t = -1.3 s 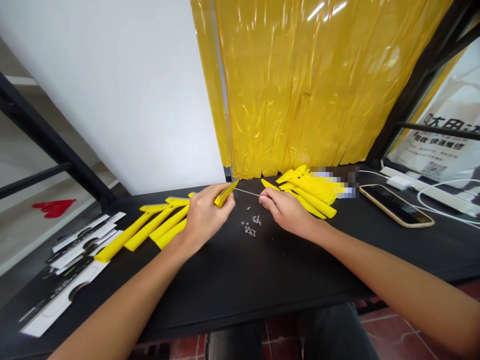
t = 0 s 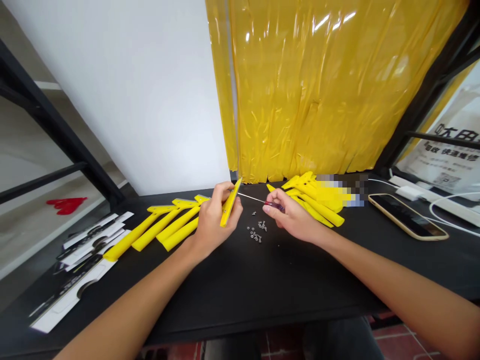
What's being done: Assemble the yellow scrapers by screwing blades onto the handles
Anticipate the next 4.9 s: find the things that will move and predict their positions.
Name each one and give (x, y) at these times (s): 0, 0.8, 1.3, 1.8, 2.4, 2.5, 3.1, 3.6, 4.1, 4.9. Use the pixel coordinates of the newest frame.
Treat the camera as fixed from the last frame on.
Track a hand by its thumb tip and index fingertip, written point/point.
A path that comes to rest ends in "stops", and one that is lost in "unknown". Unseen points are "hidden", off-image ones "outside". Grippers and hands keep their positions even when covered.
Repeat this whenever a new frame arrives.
yellow scraper with blade: (229, 206) (225, 204) (228, 206) (227, 208) (212, 226) (213, 228) (227, 210) (208, 224) stops
small screwdriver: (265, 202) (264, 201) (263, 203) (262, 208) (284, 188) (301, 179) hidden hidden (278, 200) (278, 203)
yellow scraper handle: hidden hidden hidden hidden hidden hidden (316, 197) (264, 203) (227, 227) (233, 242)
left hand: (237, 202)/(234, 188) (235, 201)/(231, 194) (236, 203)/(236, 193) (236, 203)/(237, 194) (239, 202)/(233, 195) (240, 207)/(228, 187) (229, 215)/(229, 203) (251, 197)/(255, 198) (231, 194)/(237, 201) (264, 221)/(260, 227)
right hand: (263, 207)/(267, 208) (267, 203)/(269, 215) (264, 207)/(267, 213) (265, 207)/(273, 220) (281, 192)/(289, 195) (290, 185)/(300, 192) (304, 191)/(313, 194) (266, 197)/(262, 211) (274, 204)/(279, 209) (275, 211)/(281, 214)

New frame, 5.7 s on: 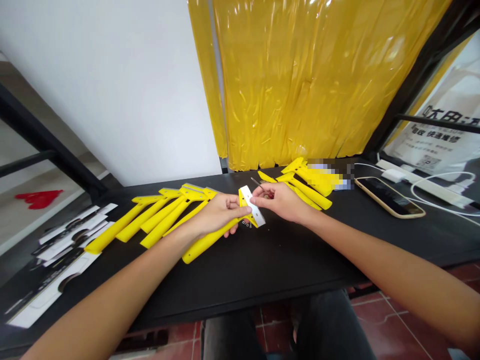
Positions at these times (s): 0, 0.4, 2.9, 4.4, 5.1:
small screwdriver: (262, 188) (259, 193) (281, 220) (265, 180) (271, 178)
yellow scraper handle: (220, 230) (218, 231) (208, 228) stops
metal scraper blade: (253, 206) (251, 208) (238, 194) (241, 198) (244, 204)
left hand: (257, 210)/(251, 215) (259, 213)/(252, 218) (245, 196)/(242, 206) (246, 200)/(243, 211) (247, 207)/(244, 215)
right hand: (251, 201)/(253, 201) (246, 204)/(251, 206) (292, 235)/(301, 224) (264, 181)/(262, 180) (267, 182)/(266, 184)

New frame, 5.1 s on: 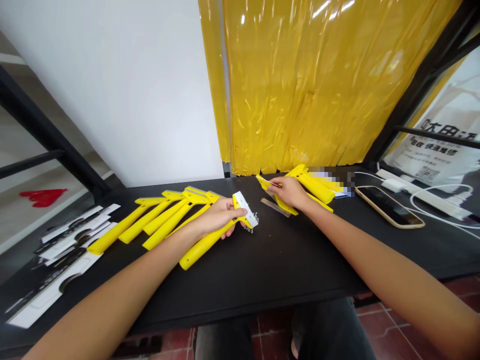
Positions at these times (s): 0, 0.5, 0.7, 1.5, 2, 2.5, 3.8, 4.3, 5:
small screwdriver: (273, 184) (260, 192) (261, 200) (258, 201) (255, 204) (251, 199) stops
metal scraper blade: (247, 209) (248, 208) (249, 211) (244, 207) (239, 201) hidden (250, 206) stops
yellow clamp plate: (265, 185) (247, 198) (245, 204) stops
left hand: (250, 212)/(246, 221) (249, 210)/(248, 217) (247, 210)/(247, 214) (242, 205)/(249, 207) (240, 208)/(243, 220) (250, 208)/(246, 211) (253, 214)/(246, 215) (252, 216)/(246, 211) (251, 215)/(244, 211)
right hand: (269, 188)/(268, 190) (253, 200)/(252, 199) (253, 204)/(247, 201) (246, 208)/(247, 202) (243, 212)/(247, 207) (243, 209)/(249, 206) (244, 210)/(258, 210) (247, 207)/(253, 209) (246, 202)/(249, 207)

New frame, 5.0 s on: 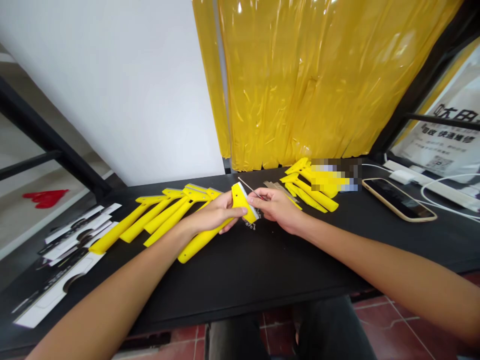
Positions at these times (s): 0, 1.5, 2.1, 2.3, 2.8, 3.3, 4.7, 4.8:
left hand: (252, 211)/(245, 207) (251, 200)/(246, 209) stops
right hand: (246, 198)/(250, 203) (246, 208)/(251, 206) (249, 200)/(251, 203) (250, 199)/(251, 203) (250, 200)/(251, 204) (250, 199)/(250, 203) stops

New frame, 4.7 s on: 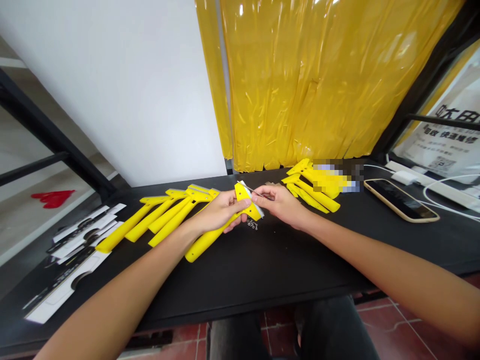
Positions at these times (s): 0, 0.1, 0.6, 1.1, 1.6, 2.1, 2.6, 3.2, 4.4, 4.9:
small screwdriver: (259, 194) (258, 194) (265, 201) (262, 208) (264, 198) (267, 201) (262, 208) (263, 199) (262, 195) (261, 203)
metal scraper blade: (254, 200) (254, 200) (240, 188) (242, 192) (242, 191) (241, 189) (241, 191) (244, 191) (251, 195) (256, 202)
yellow clamp plate: (247, 200) (246, 200) (237, 191) (239, 196) (239, 195) (237, 193) (238, 194) (243, 196) (248, 199) (251, 204)
left hand: (254, 202)/(248, 208) (254, 202)/(248, 208) (242, 190)/(239, 197) (243, 195)/(240, 201) (243, 196)/(241, 200) (240, 195)/(238, 198) (240, 196)/(239, 199) (247, 197)/(246, 200) (251, 202)/(250, 205) (255, 208)/(253, 215)
right hand: (250, 199)/(251, 202) (249, 197)/(251, 203) (258, 207)/(258, 207) (263, 220)/(262, 220) (258, 209)/(256, 207) (265, 213)/(263, 211) (261, 220)/(261, 219) (256, 206)/(254, 204) (252, 210)/(255, 201) (252, 217)/(265, 213)

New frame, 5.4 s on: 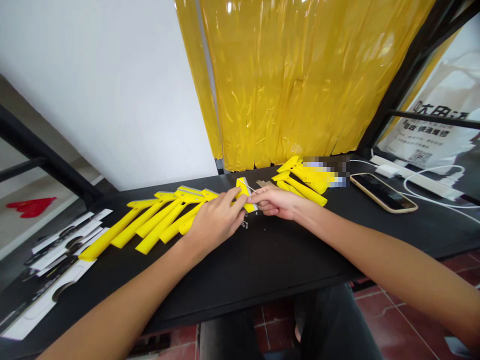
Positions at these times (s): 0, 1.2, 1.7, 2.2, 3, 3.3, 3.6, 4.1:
small screwdriver: (254, 191) (260, 168) (264, 175) (261, 186) (262, 181) (263, 173) (259, 178) (257, 181)
yellow scraper handle: (192, 222) (206, 217) (213, 220) (213, 224) (213, 227) (217, 232) (220, 236) (219, 237)
metal scraper blade: (251, 199) (223, 180) (224, 185) (227, 188) (234, 192) (246, 196) (253, 202) (253, 203)
yellow clamp plate: (246, 196) (222, 185) (224, 190) (225, 192) (232, 196) (243, 201) (250, 207) (250, 208)
left hand: (240, 211)/(245, 201) (225, 185)/(220, 185) (223, 192)/(221, 192) (225, 192)/(222, 194) (230, 196)/(226, 200) (239, 202)/(237, 206) (244, 206)/(243, 210) (245, 207)/(243, 211)
right hand: (245, 204)/(259, 199) (261, 171)/(261, 170) (264, 168)/(270, 170) (259, 173)/(264, 182) (263, 162)/(268, 173) (268, 156)/(270, 167) (263, 161)/(265, 171) (261, 163)/(264, 173)

